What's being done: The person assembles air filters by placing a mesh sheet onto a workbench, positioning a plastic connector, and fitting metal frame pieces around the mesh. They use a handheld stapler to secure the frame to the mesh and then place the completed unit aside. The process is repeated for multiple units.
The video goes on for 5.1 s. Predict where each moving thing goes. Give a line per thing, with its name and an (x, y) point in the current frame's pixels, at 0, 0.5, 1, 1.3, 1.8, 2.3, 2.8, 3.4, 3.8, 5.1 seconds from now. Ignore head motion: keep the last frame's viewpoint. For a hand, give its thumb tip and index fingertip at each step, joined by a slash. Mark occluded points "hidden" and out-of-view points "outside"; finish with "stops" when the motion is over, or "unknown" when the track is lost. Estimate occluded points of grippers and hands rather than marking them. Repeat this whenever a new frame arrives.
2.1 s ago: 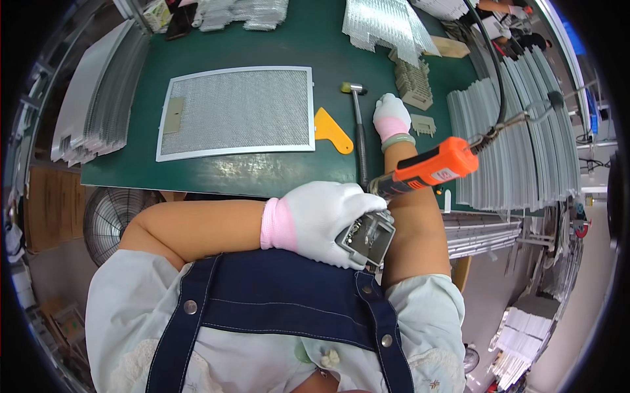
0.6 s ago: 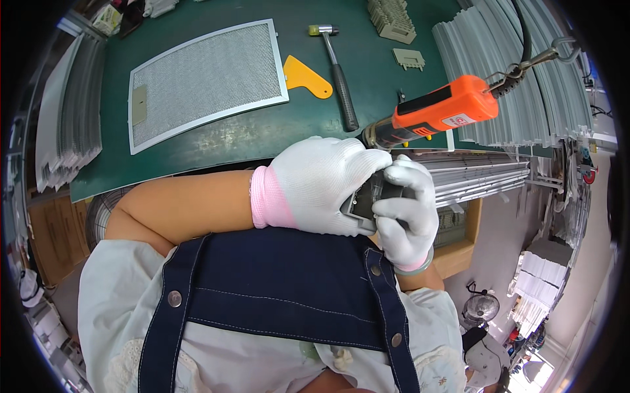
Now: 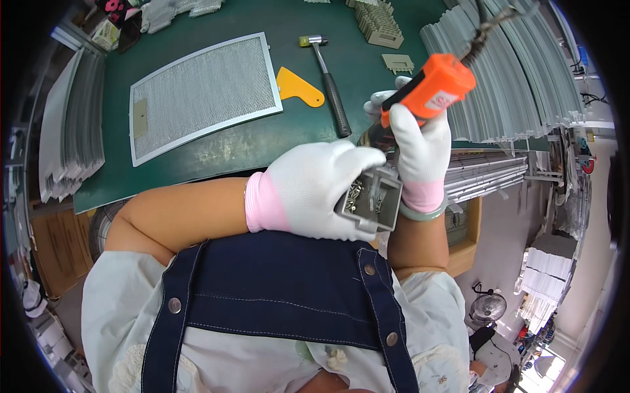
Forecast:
orange electric screwdriver with gray screw feeder: (404, 123) (404, 143) (413, 147) (411, 144) (404, 134) (410, 139) (479, 161) (527, 81) hidden hidden
framed mesh air filter: (204, 95) (204, 95) (204, 95) (204, 95) (204, 95) (204, 95) (204, 95) (214, 92) (212, 90) (458, 163)
left hand: (361, 225)/(381, 152) (360, 226)/(382, 167) (363, 227)/(388, 171) (365, 227)/(386, 172) (369, 204)/(384, 153) (373, 217)/(385, 166) (358, 204)/(376, 157) (136, 132)/(125, 142) (147, 133)/(137, 141) (189, 151)/(183, 128)
right hand: (396, 105)/(401, 81) (390, 131)/(398, 115) (418, 127)/(421, 111) (418, 132)/(417, 117) (400, 123)/(402, 113) (404, 129)/(406, 116) (552, 129)/(518, 94) (561, 59)/(544, 44) (280, 105)/(293, 91) (543, 239)/(545, 216)

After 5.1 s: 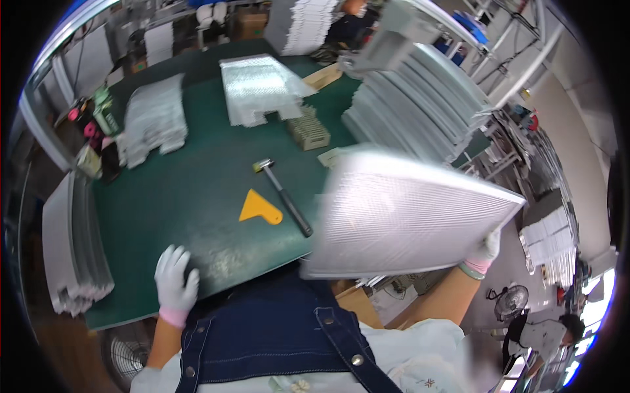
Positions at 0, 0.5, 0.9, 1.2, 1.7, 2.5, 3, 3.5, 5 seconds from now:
framed mesh air filter: (404, 216) (459, 38) (448, 66) hidden hidden hidden hidden hidden hidden
notched metal mesh sheet: hidden hidden hidden (56, 235) (59, 243) (140, 210) (192, 223) stops
notched metal mesh sheet: hidden hidden hidden hidden hidden hidden (146, 113) (145, 110) (140, 96)
left hand: (194, 274)/(186, 257) (220, 275)/(214, 259) (218, 276)/(212, 260) (91, 244)/(74, 230) (59, 301)/(55, 299) (140, 278)/(125, 270) (131, 145)/(127, 147) (128, 113)/(118, 115) (118, 116)/(116, 97)
right hand: (494, 228)/(488, 211) (512, 96)/(505, 92) (492, 96)/(495, 98) (419, 163)/(431, 144) (262, 247)/(259, 232) (266, 236)/(265, 217) (192, 163)/(193, 147) (176, 100)/(194, 87) (198, 94)/(200, 99)

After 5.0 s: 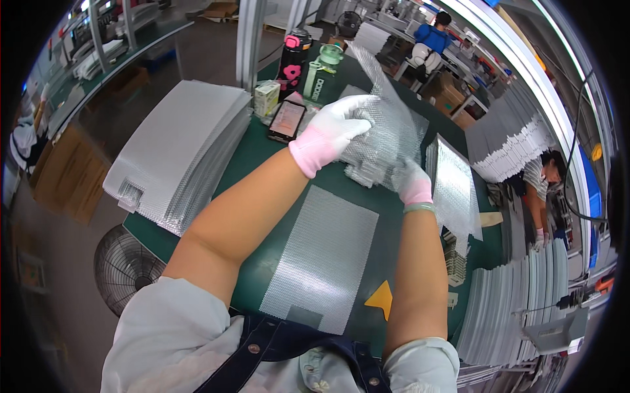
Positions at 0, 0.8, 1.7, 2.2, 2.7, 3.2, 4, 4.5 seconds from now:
notched metal mesh sheet: (386, 118) (330, 263) (324, 260) (322, 261) (321, 261) (319, 258) stops
left hand: (370, 125)/(376, 99) (289, 284)/(281, 249) (285, 281)/(272, 261) (282, 283)/(269, 263) (297, 244)/(276, 243) (293, 240)/(282, 233) (289, 246)/(303, 226) (320, 236)/(312, 199)
right hand: (414, 157)/(407, 158) (352, 308)/(380, 292) (340, 300)/(357, 287) (339, 301)/(355, 288) (341, 302)/(356, 288) (339, 303)/(354, 288) (331, 241)/(358, 221) (329, 243)/(355, 221)

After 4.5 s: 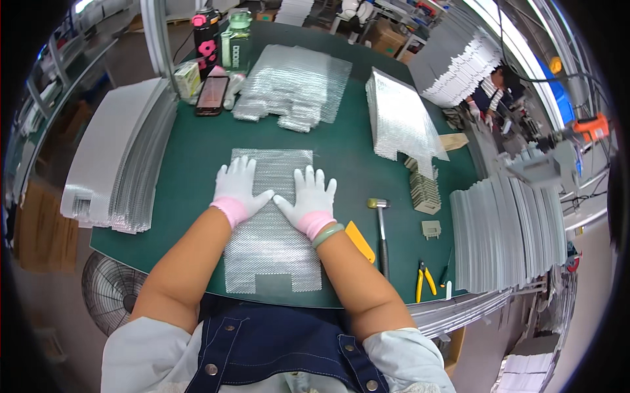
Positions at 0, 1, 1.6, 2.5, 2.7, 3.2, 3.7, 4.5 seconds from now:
notched metal mesh sheet: (404, 116) (426, 86) (283, 152) (286, 204) stops
left hand: (268, 192)/(251, 159) (267, 241)/(272, 198) (246, 237)/(258, 215) (264, 224)/(241, 221) (262, 226)/(241, 219) (258, 223)/(236, 217) (255, 256)/(237, 237) (272, 261)/(279, 252)
right hand: (278, 197)/(301, 169) (441, 117)/(446, 107) (353, 277)/(392, 238) (315, 243)/(339, 225) (314, 244)/(338, 226) (317, 243)/(337, 229) (322, 263)/(331, 244) (307, 260)/(293, 249)

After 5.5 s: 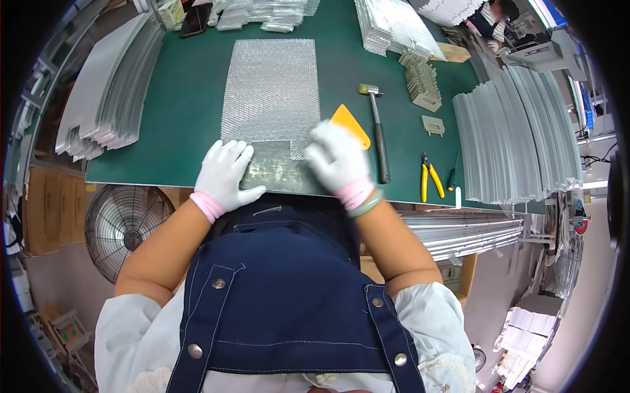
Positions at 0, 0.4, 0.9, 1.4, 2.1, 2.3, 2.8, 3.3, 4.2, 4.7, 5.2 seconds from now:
notched metal mesh sheet: (272, 96) (272, 96) (272, 96) (271, 116) (270, 127) (270, 130) (266, 133) (262, 134) (268, 133) (269, 129) (283, 123)
gray-green plastic connector: (433, 125) (432, 123) (382, 161) (280, 220) (272, 205) (273, 206) (267, 202) (272, 203) (272, 203) (272, 194) (279, 184)
left hand: (258, 189)/(250, 149) (258, 189)/(247, 141) (234, 195)/(238, 182) (233, 199)/(245, 185) (237, 183)/(246, 188) (236, 188)/(244, 189) (237, 189)/(246, 189) (254, 201)/(260, 207) (254, 197)/(258, 201) (250, 209)/(232, 209) (275, 146)/(289, 123)
right hand: (321, 147)/(330, 126) (422, 123)/(435, 126) (394, 169)/(392, 154) (294, 218)/(284, 212) (287, 208)/(275, 201) (287, 208)/(275, 203) (282, 208)/(270, 202) (299, 188)/(282, 194) (297, 196)/(285, 201) (280, 196)/(269, 213) (290, 185)/(276, 201)

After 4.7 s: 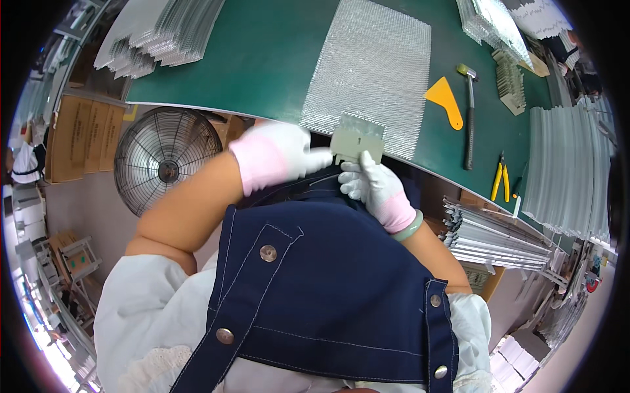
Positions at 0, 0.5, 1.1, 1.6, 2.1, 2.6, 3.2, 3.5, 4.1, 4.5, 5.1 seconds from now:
notched metal mesh sheet: (371, 75) (379, 75) (380, 83) (376, 94) (377, 92) (373, 90) (398, 71) (390, 68) stops
gray-green plastic connector: (356, 146) (367, 137) (372, 145) (373, 162) (375, 160) (384, 127) stops
bendable metal frame strip: hidden hidden hidden hidden hidden hidden hidden hidden (446, 186) (402, 217) (366, 190)
left hand: (331, 157)/(306, 152) (366, 96)/(385, 77) (377, 123)/(393, 91) (382, 139)/(397, 101) (383, 138)/(398, 103) (353, 171)/(381, 124) (350, 127)/(367, 81) (346, 83)/(351, 56) (432, 154)/(442, 191) (339, 140)/(336, 99) (333, 87)/(325, 79)
right hand: (365, 150)/(343, 166) (377, 141)/(354, 155) (380, 148)/(358, 154) (382, 157)/(362, 159) (381, 158)/(363, 157) (418, 161)/(425, 153) (500, 189)/(507, 194) (465, 247)/(470, 247) (491, 205)/(475, 185) (462, 205)/(496, 183) (438, 120)/(444, 107)

